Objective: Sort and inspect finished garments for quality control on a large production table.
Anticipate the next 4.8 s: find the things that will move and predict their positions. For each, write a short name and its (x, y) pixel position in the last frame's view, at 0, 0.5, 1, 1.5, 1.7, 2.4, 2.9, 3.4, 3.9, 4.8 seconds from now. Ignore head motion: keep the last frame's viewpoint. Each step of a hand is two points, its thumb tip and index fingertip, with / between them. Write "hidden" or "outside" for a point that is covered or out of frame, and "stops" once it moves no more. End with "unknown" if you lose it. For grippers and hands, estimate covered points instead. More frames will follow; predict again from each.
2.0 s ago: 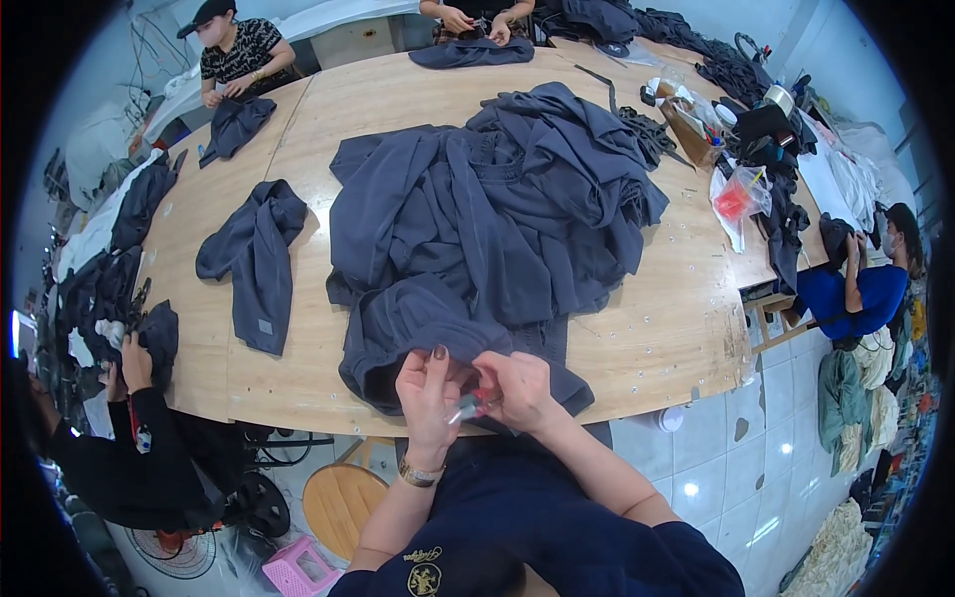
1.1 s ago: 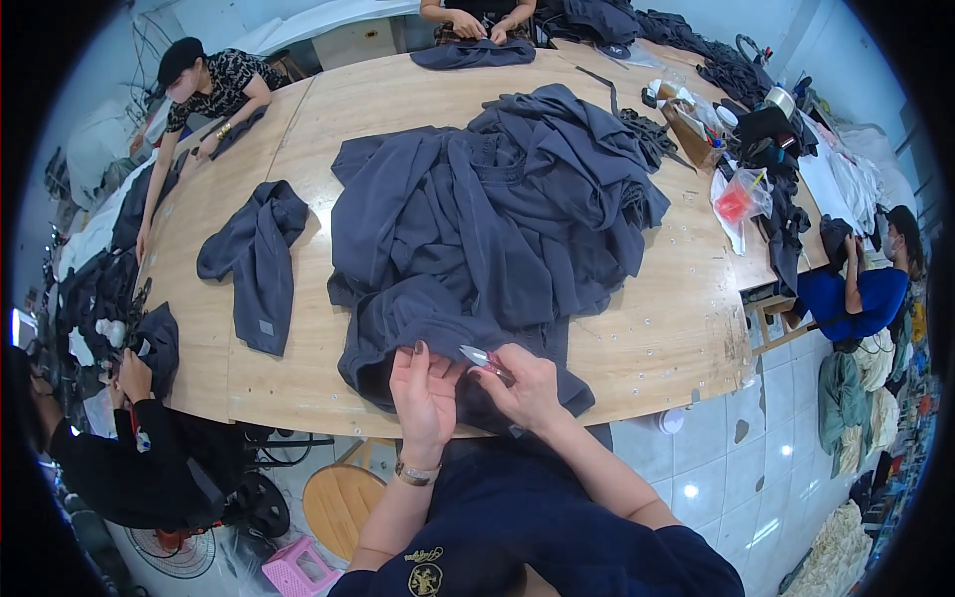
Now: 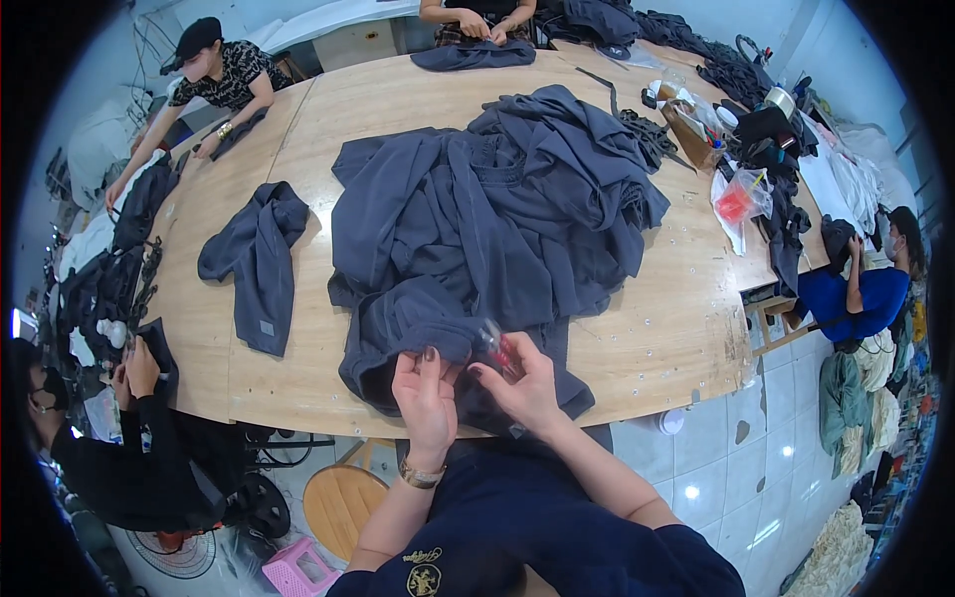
red-handled thread snips: (497, 351) (504, 357) (464, 388) (469, 384) (466, 413) (467, 408) (499, 350) (488, 359) (480, 364) (489, 359)
left hand: (426, 352)/(432, 336) (438, 352)/(440, 340) (446, 362)/(446, 350) (438, 358)/(439, 349) (436, 351)/(438, 343) (442, 353)/(444, 341) (456, 364)/(432, 345) (449, 366)/(441, 364) (453, 370)/(444, 367) (446, 371)/(426, 346)
right hand: (475, 366)/(488, 357) (486, 370)/(484, 357) (479, 382)/(471, 352) (476, 378)/(469, 354) (471, 396)/(465, 379) (465, 397)/(467, 375) (488, 363)/(501, 357) (479, 374)/(496, 366) (473, 378)/(495, 370) (483, 377)/(500, 367)

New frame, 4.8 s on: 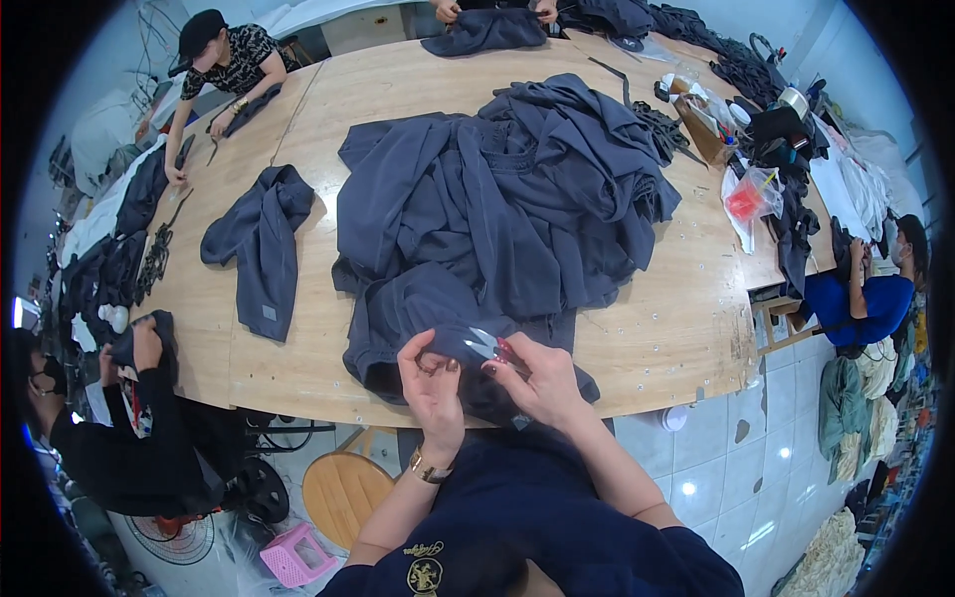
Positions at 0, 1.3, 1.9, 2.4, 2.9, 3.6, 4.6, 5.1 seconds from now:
red-handled thread snips: (495, 349) (529, 331) (494, 352) (520, 336) (488, 360) (517, 326) (540, 307) (540, 313)
left hand: (451, 360)/(431, 334) (439, 351)/(416, 325) (444, 357)/(429, 336) (437, 349)/(425, 328) (442, 348)/(423, 326) (465, 358)/(458, 332) (449, 348)/(471, 374) (411, 329)/(431, 316)
right hand: (489, 367)/(507, 358) (502, 345)/(521, 344) (477, 358)/(489, 346) (490, 350)/(509, 345) (480, 374)/(504, 370) (494, 341)/(507, 322) (507, 328)/(525, 327) (497, 344)/(521, 328)

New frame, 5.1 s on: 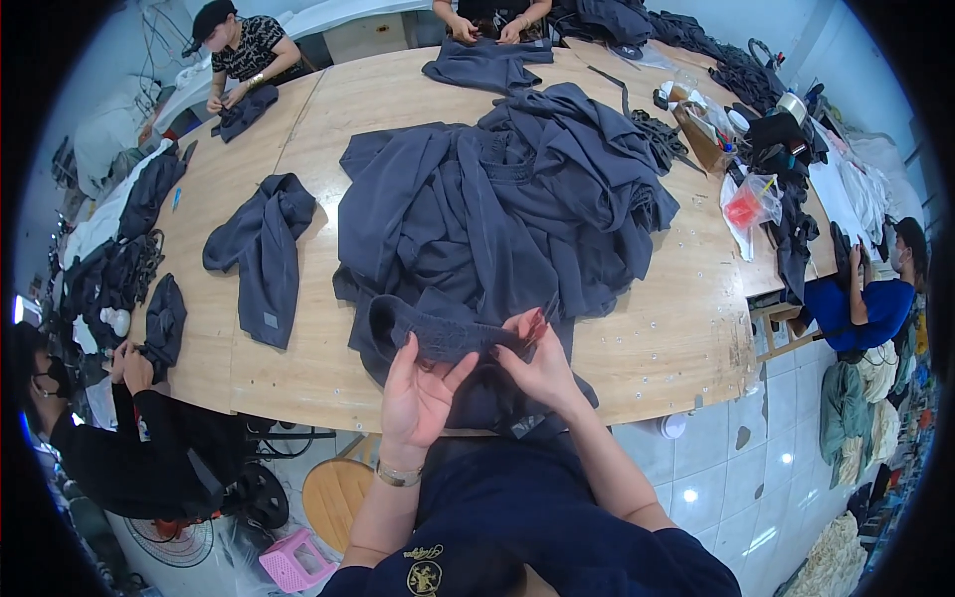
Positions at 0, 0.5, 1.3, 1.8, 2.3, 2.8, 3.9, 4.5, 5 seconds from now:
red-handled thread snips: (537, 322) (520, 323) (509, 314) (501, 389) (514, 346) (498, 345) (501, 353) (518, 335) (517, 339)
left hand: (409, 337)/(429, 325) (436, 353)/(453, 334) (436, 350)/(450, 326) (464, 351)/(446, 323) (462, 353)/(441, 321) (467, 356)/(446, 319) stops
right hand: (495, 353)/(519, 337) (478, 344)/(505, 338) (476, 341)/(504, 340) (478, 386)/(500, 386) (505, 360)/(529, 357) (490, 358)/(516, 355) (498, 365)/(520, 360) (502, 349)/(523, 352) (484, 353)/(490, 360)

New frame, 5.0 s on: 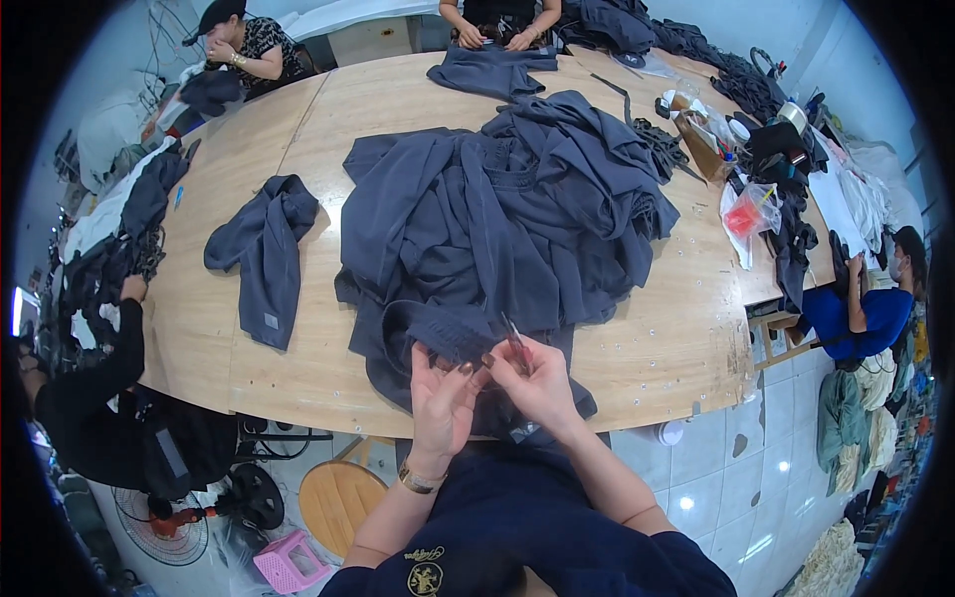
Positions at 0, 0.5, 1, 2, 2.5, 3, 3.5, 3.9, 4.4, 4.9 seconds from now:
red-handled thread snips: (518, 345) (519, 354) (495, 353) (505, 340) (504, 342) (516, 351) (505, 361) stops
left hand: (470, 365)/(443, 323) (465, 360)/(435, 326) (463, 362)/(434, 324) (469, 361)/(448, 334) (460, 357)/(448, 337) (450, 348)/(456, 331) stops
right hand: (485, 357)/(490, 365) (494, 375)/(505, 370) (481, 367)/(509, 360) (493, 350)/(497, 339) (493, 350)/(493, 352) (509, 360)/(520, 360) (494, 374)/(516, 365) (497, 370)/(519, 363) unknown

